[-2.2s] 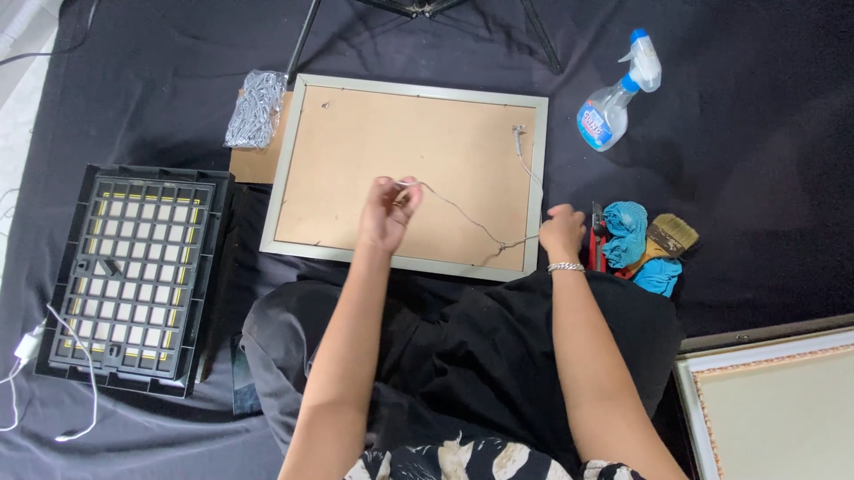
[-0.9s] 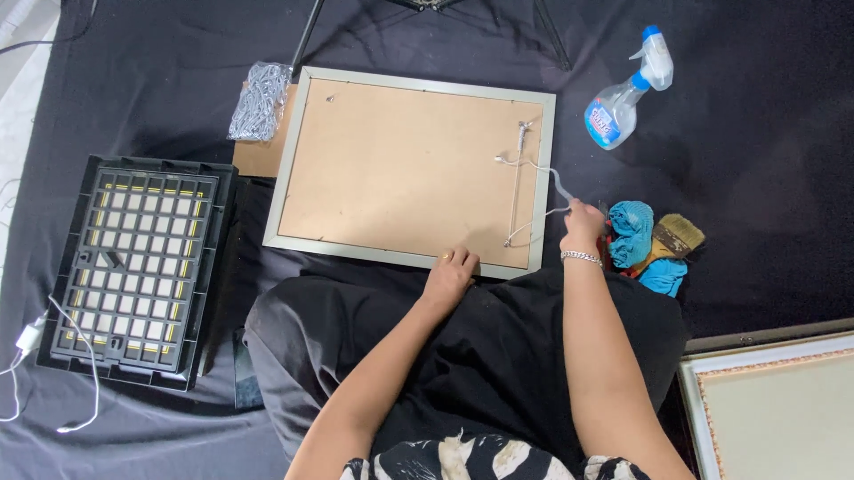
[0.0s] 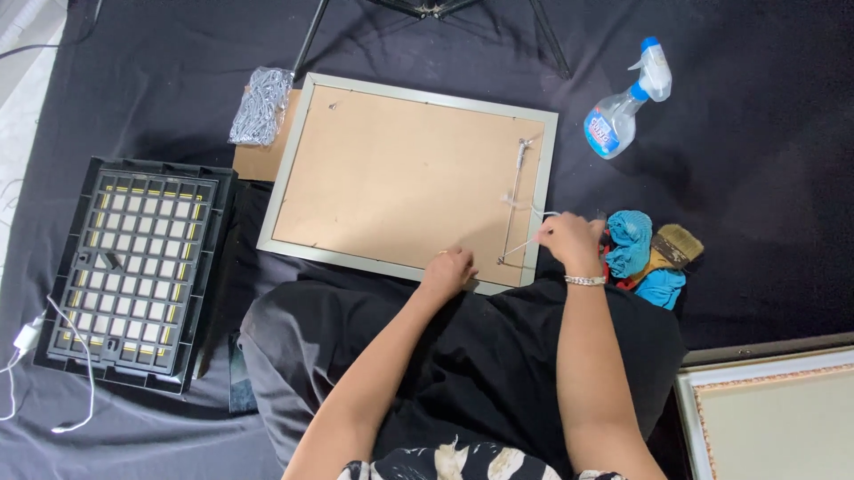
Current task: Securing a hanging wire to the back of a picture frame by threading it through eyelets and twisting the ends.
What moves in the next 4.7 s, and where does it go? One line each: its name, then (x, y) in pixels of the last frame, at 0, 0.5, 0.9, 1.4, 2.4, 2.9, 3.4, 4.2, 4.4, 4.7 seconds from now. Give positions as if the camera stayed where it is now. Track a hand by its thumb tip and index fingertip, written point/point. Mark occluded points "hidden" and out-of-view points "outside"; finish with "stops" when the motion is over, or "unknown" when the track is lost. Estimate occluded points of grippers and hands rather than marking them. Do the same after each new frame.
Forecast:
thin silver-grey hanging wire: (515, 244) (507, 245) (504, 243) (507, 243) (504, 237) stops
left hand: (473, 272)/(465, 266) (502, 260)/(496, 257) (498, 255)/(495, 253) (499, 263)/(494, 255) (499, 242)/(491, 240) (496, 232)/(501, 235) (508, 244)/(503, 239) (502, 232)/(497, 231) (504, 237)/(501, 234) (500, 238)/(499, 239)
right hand: (533, 237)/(542, 237) (575, 199)/(590, 189) (502, 243)/(509, 244) (511, 244)/(514, 244) (517, 246)/(519, 245) (499, 222)/(514, 224) stops

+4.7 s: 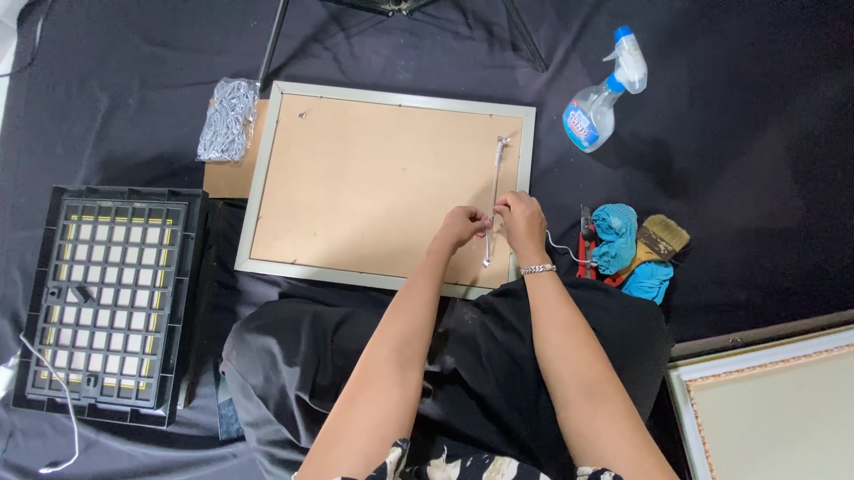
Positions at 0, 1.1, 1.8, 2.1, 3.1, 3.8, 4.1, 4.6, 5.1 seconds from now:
right hand: (491, 206)/(499, 207) (480, 209)/(496, 216) (494, 234)/(494, 234) (497, 220)/(494, 215) (487, 231)/(487, 229) (470, 244)/(480, 246) (480, 236)/(483, 242) (470, 244)/(481, 257) (543, 224)/(540, 231)

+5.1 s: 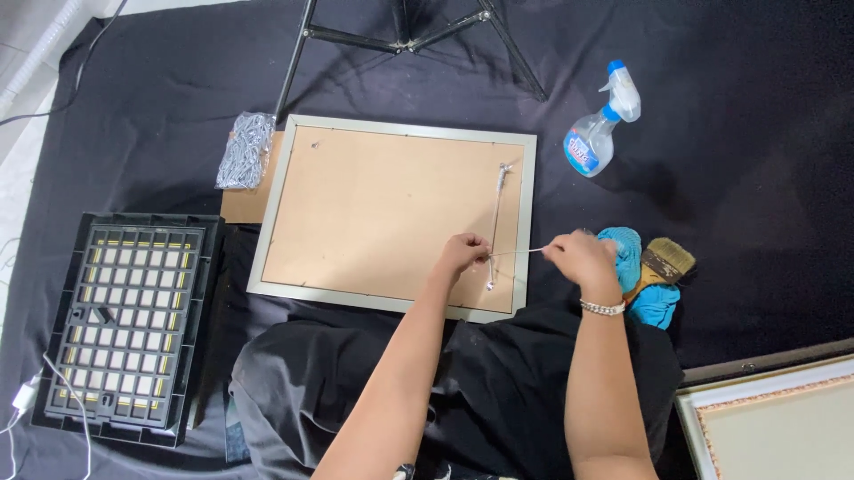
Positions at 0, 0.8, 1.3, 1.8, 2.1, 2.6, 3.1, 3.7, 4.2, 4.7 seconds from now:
right hand: (552, 250)/(549, 257) (493, 260)/(498, 260) (494, 248)/(497, 256) (494, 252)/(495, 256) (496, 250)/(496, 256) (495, 250)/(499, 252) (494, 256)/(495, 259) (492, 264)/(496, 268) (484, 258)/(493, 268) (485, 252)/(490, 261)

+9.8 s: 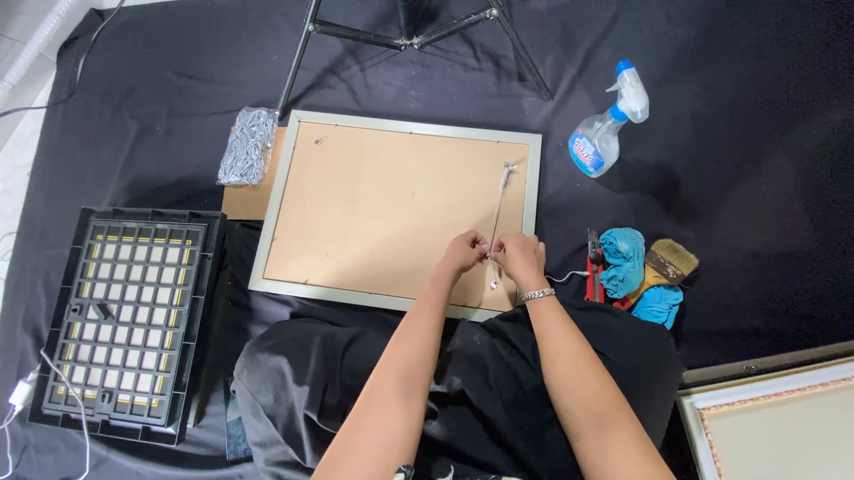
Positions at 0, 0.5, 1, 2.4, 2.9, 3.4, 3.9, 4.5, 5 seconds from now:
right hand: (494, 256)/(497, 256) (494, 256)/(494, 256) (477, 269)/(494, 266) (480, 253)/(488, 264) (539, 238)/(542, 241) (492, 254)/(494, 254) stops

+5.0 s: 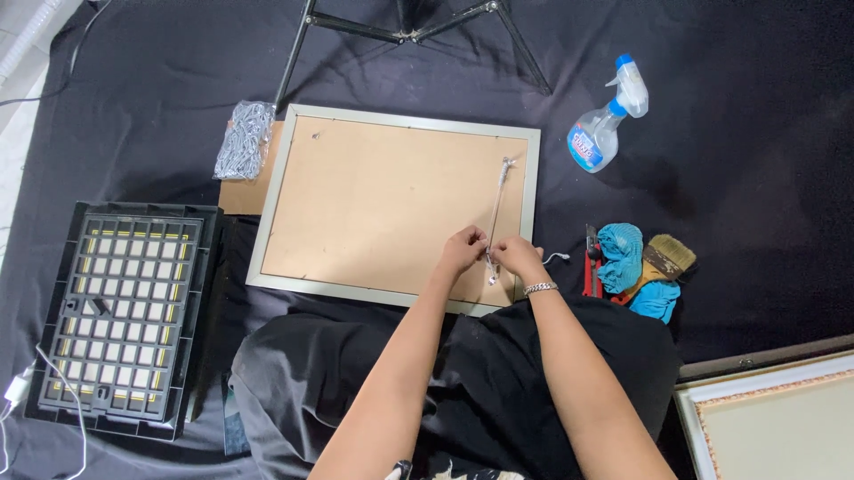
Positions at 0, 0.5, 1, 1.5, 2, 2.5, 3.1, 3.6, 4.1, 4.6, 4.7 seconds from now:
right hand: (494, 250)/(492, 255) (477, 266)/(490, 264) (486, 254)/(494, 262) (479, 252)/(488, 265) (481, 252)/(488, 263) (544, 236)/(550, 235) (488, 256)/(493, 256) (490, 254)/(493, 253) (491, 256)/(491, 259) (478, 266)/(488, 267) (473, 267)/(489, 265)

